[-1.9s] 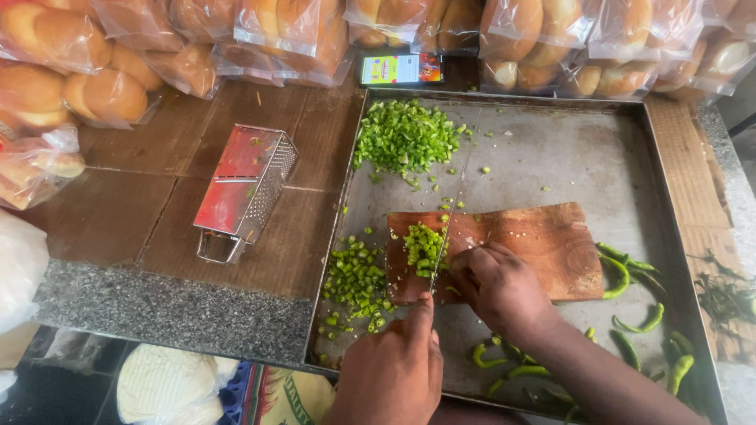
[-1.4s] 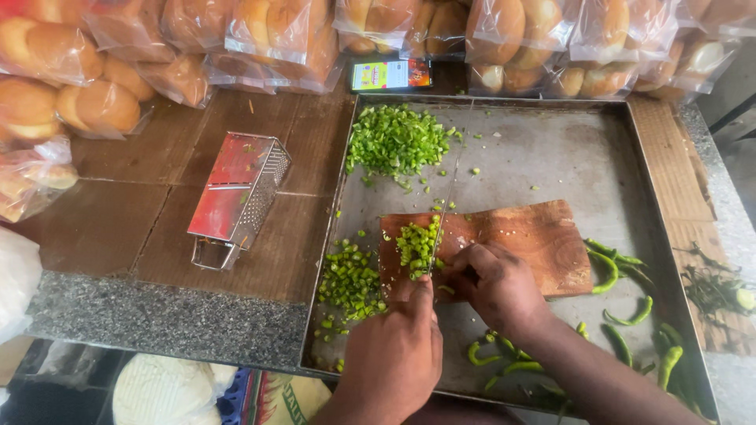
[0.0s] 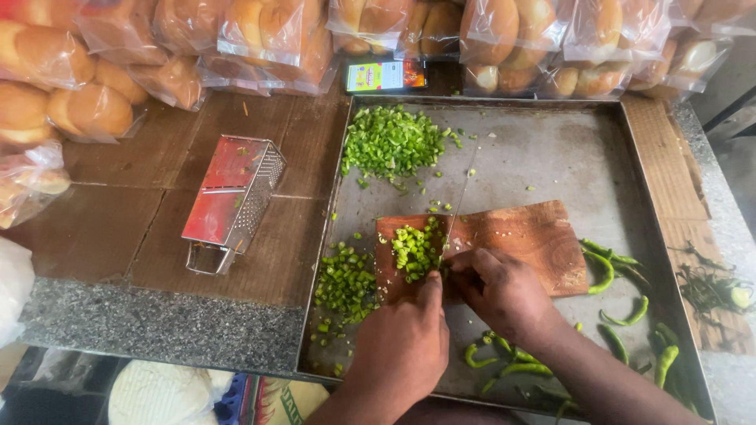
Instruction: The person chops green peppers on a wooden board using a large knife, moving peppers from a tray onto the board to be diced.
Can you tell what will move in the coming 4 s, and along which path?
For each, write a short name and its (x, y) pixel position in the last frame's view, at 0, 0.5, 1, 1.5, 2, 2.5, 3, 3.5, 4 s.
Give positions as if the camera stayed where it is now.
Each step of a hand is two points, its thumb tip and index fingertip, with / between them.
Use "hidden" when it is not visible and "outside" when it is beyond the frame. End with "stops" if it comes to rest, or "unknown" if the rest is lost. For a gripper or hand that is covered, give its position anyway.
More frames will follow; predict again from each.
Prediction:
large knife with wooden handle: (450, 229) (454, 229) (451, 225) (455, 223) (421, 216) (446, 244) (316, 235) (284, 245) (435, 278)
batch of chopped green pepper: (416, 250) (416, 250) (416, 250) (416, 250) (416, 250) (416, 250) (409, 252) (382, 274) (384, 283)
left hand: (441, 315)/(434, 273) (444, 319)/(438, 277) (444, 316)/(435, 270) (447, 303)/(439, 269) (414, 322)/(403, 280) (440, 342)/(431, 292) (344, 335)/(325, 309) (320, 336)/(299, 308) (425, 368)/(419, 323)
right hand: (458, 280)/(461, 265) (454, 282)/(468, 254) (454, 284)/(471, 261) (455, 290)/(468, 265) (455, 296)/(450, 286) (453, 294)/(452, 283) (416, 244)/(421, 208) (398, 207)/(381, 196) (547, 252)/(547, 217)

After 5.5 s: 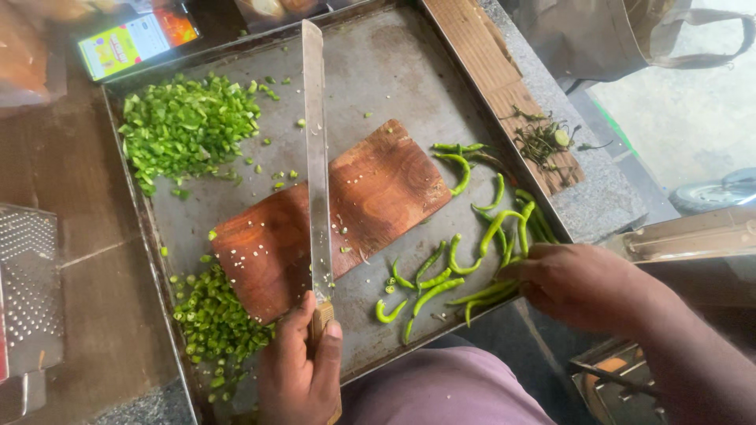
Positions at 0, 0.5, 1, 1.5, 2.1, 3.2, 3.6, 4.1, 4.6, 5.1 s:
large knife with wooden handle: (319, 224) (318, 220) (118, 241) (115, 259) (132, 258) (126, 237) (116, 229) (125, 245) (159, 256) (164, 250)
bunch of green chili peppers: (502, 289) (502, 291) (293, 261) (264, 265) (263, 235) (267, 256) (267, 256) (267, 256) (255, 253) (244, 249)
left hand: (334, 329)/(311, 300) (333, 325)/(312, 292) (250, 359)/(196, 342) (238, 360)/(187, 341) (240, 358)/(195, 336) (242, 356)/(192, 334) (241, 358)/(191, 339) (244, 349)/(198, 329) (254, 351)/(213, 327) (255, 349)/(215, 325)
right hand: (527, 294)/(501, 276) (508, 319)/(496, 276) (288, 240)/(271, 226) (270, 287)/(293, 244) (266, 226)/(250, 202) (479, 152)/(474, 141) (490, 212)/(483, 191) (497, 201)/(497, 173) (270, 250)/(249, 220) (259, 263)/(251, 236)

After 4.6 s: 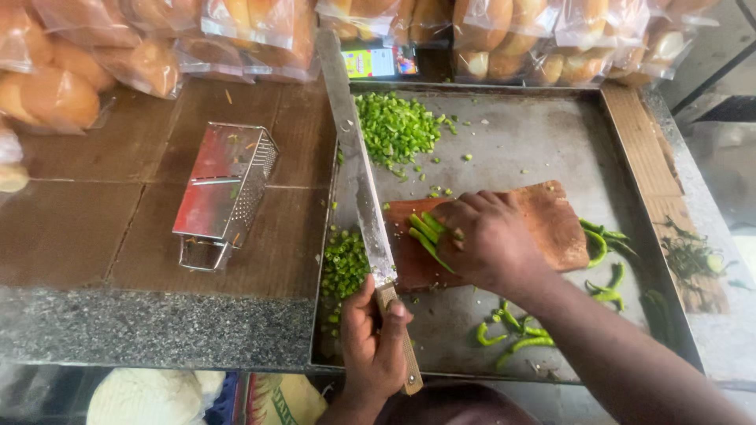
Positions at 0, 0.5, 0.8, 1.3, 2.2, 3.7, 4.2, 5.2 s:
large knife with wooden handle: (370, 213) (374, 210) (393, 218) (407, 246) (417, 244) (425, 199) (425, 238) (424, 246)
left hand: (400, 313)/(378, 280) (401, 311)/(380, 279) (398, 331)/(384, 297) (401, 351)/(386, 294) (420, 342)/(404, 290) (429, 278)/(412, 247) (433, 340)/(413, 286) (435, 349)/(416, 296)
right hand: (443, 243)/(438, 214) (428, 249)/(429, 227) (437, 252)/(434, 233) (442, 253)/(441, 241) (440, 254)/(440, 241) (446, 261)/(441, 247) (445, 254)/(444, 242) (444, 250)/(448, 243)

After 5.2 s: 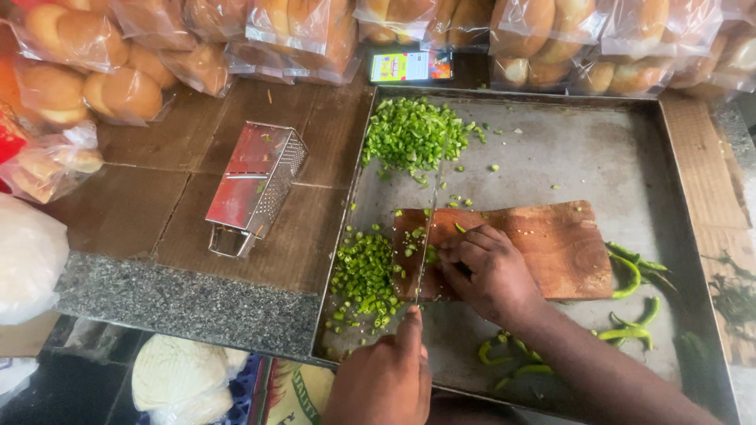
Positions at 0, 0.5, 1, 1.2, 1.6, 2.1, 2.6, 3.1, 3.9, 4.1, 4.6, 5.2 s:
large knife with wooden handle: (424, 257) (430, 236) (434, 219) (433, 237) (433, 237) (438, 246) (442, 223) (438, 273) (440, 266) (446, 247) (449, 247) (449, 228)
bunch of green chili peppers: (437, 255) (439, 255) (438, 254) (440, 257) (440, 257) (443, 257) (444, 257) (447, 260) (449, 261) stops
left hand: (421, 361)/(411, 306) (427, 329)/(415, 285) (431, 304)/(422, 264) (431, 332)/(417, 284) (435, 327)/(422, 282) (432, 345)/(421, 290) (440, 309)/(428, 265) (428, 377)/(419, 318) (430, 374)/(419, 318) (445, 340)/(434, 293) (441, 340)/(431, 294) (441, 325)/(433, 280)
right hand: (445, 264)/(450, 257) (447, 268)/(448, 257) (454, 273)/(448, 255) (450, 269)/(451, 259) (449, 271)/(451, 260) (455, 272)/(454, 259) (458, 282)/(454, 262) (461, 273)/(459, 264) stops

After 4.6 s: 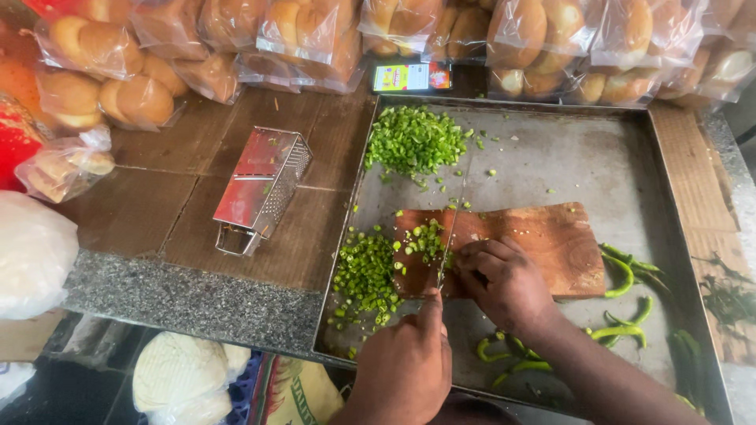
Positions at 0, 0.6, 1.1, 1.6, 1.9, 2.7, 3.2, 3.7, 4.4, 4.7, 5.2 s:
large knife with wooden handle: (449, 244) (449, 226) (434, 247) (438, 258) (440, 235) (439, 252) (446, 252) (447, 225) (451, 230) (448, 238) (455, 251)
left hand: (441, 334)/(431, 290) (442, 320)/(433, 276) (428, 340)/(417, 290) (427, 361)/(418, 309) (437, 326)/(425, 283) (435, 350)/(423, 304) (440, 351)/(427, 304) (444, 320)/(431, 276) (450, 316)/(440, 280) (446, 332)/(431, 289) (449, 351)/(436, 300)

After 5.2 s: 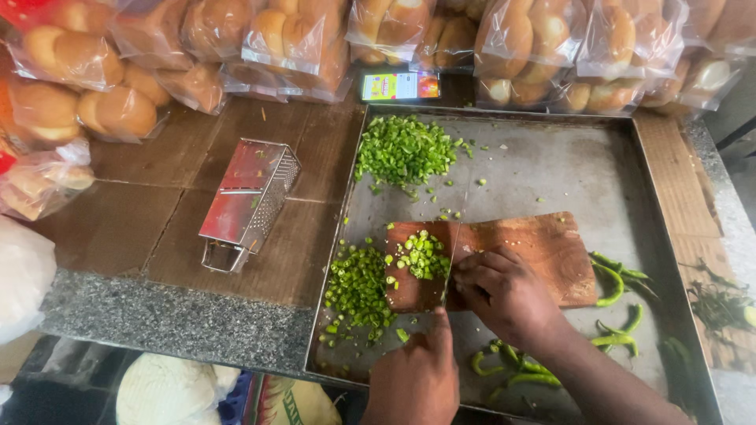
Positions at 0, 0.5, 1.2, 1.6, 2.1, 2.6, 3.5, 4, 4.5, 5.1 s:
large knife with wooden handle: (451, 260) (450, 257) (451, 247) (445, 278) (451, 250) (445, 287) (448, 271) (451, 245) (458, 259) (457, 266)
left hand: (447, 362)/(433, 309) (444, 352)/(432, 305) (448, 340)/(432, 297) (439, 378)/(427, 329) (447, 342)/(435, 299) (436, 390)/(428, 337) (441, 371)/(429, 324) (446, 338)/(435, 295) (449, 357)/(441, 306) (447, 361)/(436, 316)
right hand: (464, 290)/(461, 278) (463, 286)/(461, 275) (465, 285)/(463, 274) (465, 284)/(462, 274) (466, 285)/(462, 273) (468, 284)/(468, 274) (466, 288)/(469, 282) (470, 288)/(464, 274) (470, 289)/(474, 279) (474, 287)/(480, 283)

